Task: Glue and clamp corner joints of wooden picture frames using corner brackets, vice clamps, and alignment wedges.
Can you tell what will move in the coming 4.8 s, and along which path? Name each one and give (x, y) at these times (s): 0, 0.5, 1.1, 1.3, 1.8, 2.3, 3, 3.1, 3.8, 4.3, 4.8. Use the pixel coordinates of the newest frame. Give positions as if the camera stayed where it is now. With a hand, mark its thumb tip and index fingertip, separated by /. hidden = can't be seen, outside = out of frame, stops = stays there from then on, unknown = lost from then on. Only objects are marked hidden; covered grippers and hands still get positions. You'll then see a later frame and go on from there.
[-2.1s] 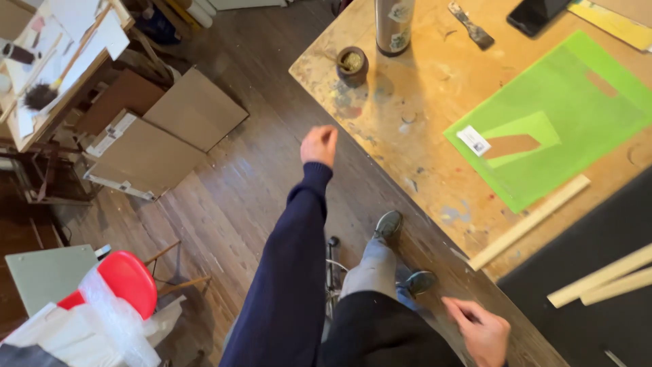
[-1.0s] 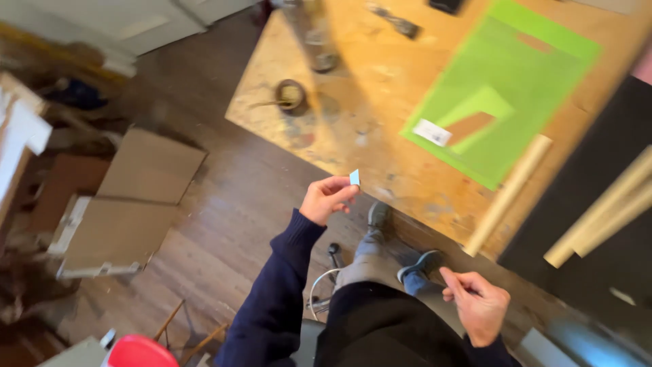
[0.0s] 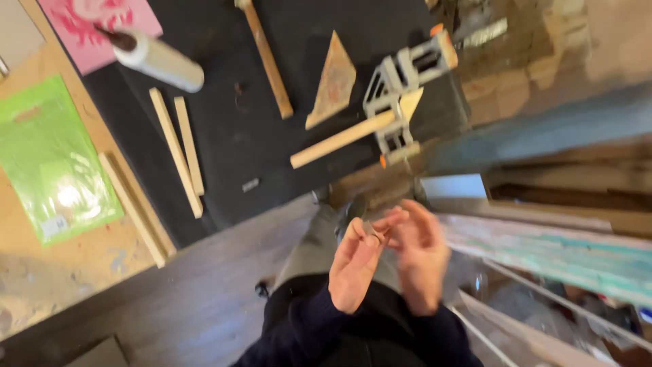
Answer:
small blue-grey sandpaper piece: (371, 228) (425, 172) (439, 134) (452, 121) (450, 87) hidden hidden hidden (447, 163) (374, 216) (256, 305)
left hand: (370, 238)/(376, 229) (415, 174)/(415, 172) (435, 134)/(432, 137) (436, 123)/(431, 115) (421, 124)/(421, 101) (421, 123)/(420, 100) (420, 126)/(419, 103) (420, 126)/(419, 104) (448, 169)/(441, 167) (261, 281)/(279, 292) (255, 316)/(253, 307)
right hand: (394, 227)/(404, 201) (442, 171)/(433, 161) (446, 139)/(441, 136) (456, 118)/(454, 114) (452, 95)/(452, 86) (447, 101)/(446, 95) (452, 106)/(447, 98) (453, 110)/(452, 102) (461, 167)/(455, 161) (393, 220)/(384, 215) (257, 305)/(254, 301)

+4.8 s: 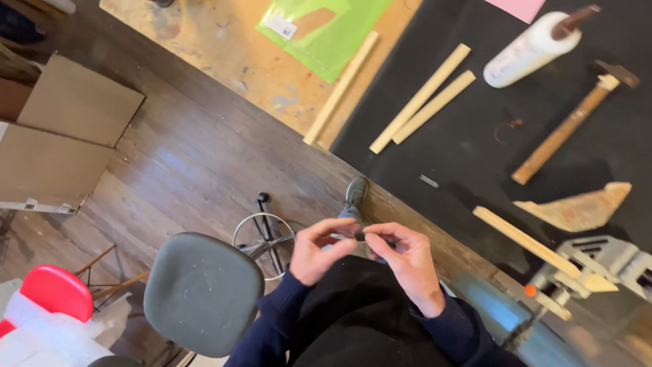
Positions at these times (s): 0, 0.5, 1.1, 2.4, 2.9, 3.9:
small blue-grey sandpaper piece: (360, 234) (361, 143) (326, 122) (333, 105) hidden hidden
long wooden frame strip: (420, 99) (420, 99) (420, 99) (417, 71) (379, 76) (378, 78)
short wooden frame strip: (434, 107) (434, 107) (434, 107) (434, 107) (428, 96) (454, 118)
left hand: (346, 238)/(349, 230) (266, 171)/(272, 181) (281, 182)/(283, 188) (414, 85)/(412, 67) (384, 79)/(389, 64) (354, 114)/(378, 100)
right hand: (371, 239)/(366, 232) (370, 143)/(369, 141) (331, 118)/(331, 119) (431, 112)/(437, 112) (419, 103)/(431, 121) (480, 79)/(470, 71)

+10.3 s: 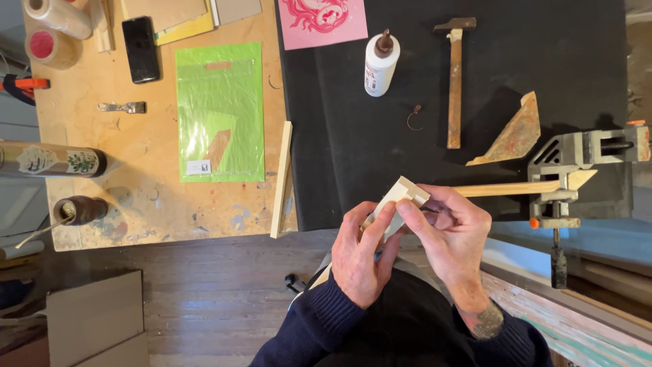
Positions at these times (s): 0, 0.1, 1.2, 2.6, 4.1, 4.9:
long wooden frame strip: (357, 240) (357, 239) (354, 218) (353, 213) (299, 230) (281, 257)
short wooden frame strip: (387, 222) (388, 220) (385, 201) (384, 196) (325, 206) (303, 222)
left hand: (397, 236)/(391, 204) (398, 233)/(390, 202) (394, 212)/(382, 180) (393, 208)/(382, 176) (330, 214)/(320, 189) (311, 229)/(294, 207)
right hand: (406, 204)/(412, 185) (405, 203)/(411, 183) (399, 184)/(405, 165) (398, 181)/(403, 160) (406, 105)/(355, 107) unknown

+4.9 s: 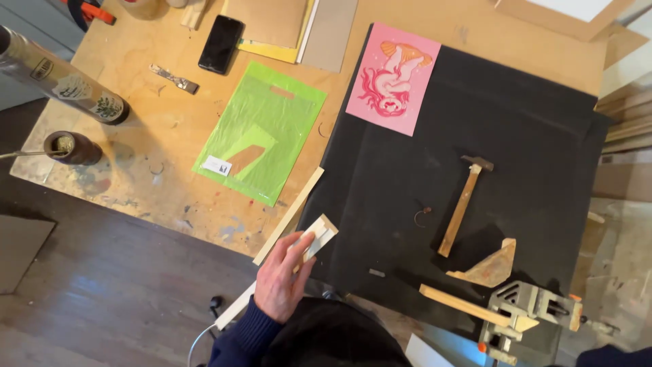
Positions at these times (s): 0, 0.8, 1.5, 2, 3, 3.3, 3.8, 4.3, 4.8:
long wooden frame strip: (273, 273) (324, 300) (328, 292) (326, 292) (323, 290) (322, 289) (314, 292) (300, 292) (316, 283)
short wooden frame strip: (309, 251) (367, 290) (374, 286) (372, 286) (369, 285) (369, 286) (357, 286) (342, 280) (358, 285)
white glue bottle with brown nozzle: hidden (513, 224) (512, 217) (507, 213) (499, 205) (494, 197) (454, 132) (410, 154) (407, 150)
left hand: (311, 260)/(310, 234) (362, 306)/(369, 275) (367, 303)/(380, 271) (365, 303)/(377, 270) (361, 303)/(374, 269) (359, 305)/(374, 270) (353, 304)/(362, 271) (339, 298)/(346, 266) (349, 304)/(364, 271)

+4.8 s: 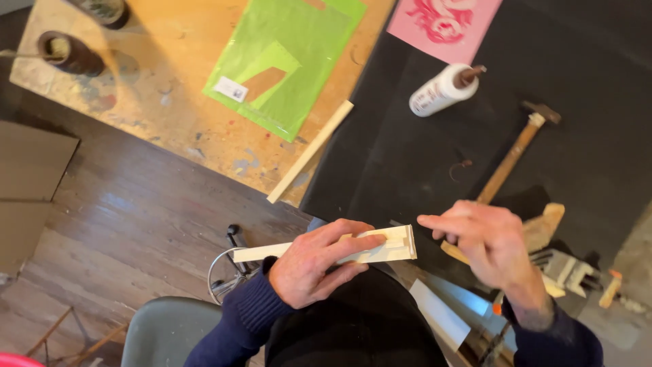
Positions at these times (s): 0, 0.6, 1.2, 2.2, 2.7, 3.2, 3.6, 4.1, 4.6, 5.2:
long wooden frame strip: (323, 246) (365, 256) (366, 264) (371, 265) (367, 262) (376, 262) (384, 272) (384, 278) (398, 281) (439, 312)
short wooden frame strip: (371, 252) (411, 276) (414, 285) (420, 285) (421, 270) (428, 271) (431, 284) (433, 292) (442, 297) (488, 331)
left hand: (360, 270)/(380, 237) (393, 290)/(424, 260) (396, 298)/(428, 268) (401, 298)/(433, 268) (404, 285)/(436, 254) (407, 290)/(434, 257) (413, 303)/(436, 267) (414, 310)/(439, 273) (424, 315)/(445, 277) (460, 346)/(493, 311)
right hand: (441, 223)/(426, 212) (486, 306)/(463, 287) (490, 290)/(469, 257) (510, 325)/(475, 296) (476, 321)/(464, 271) (527, 332)/(491, 268) (553, 339)/(497, 273) (558, 357)/(494, 290) (536, 362)/(487, 272) outside/(545, 307)

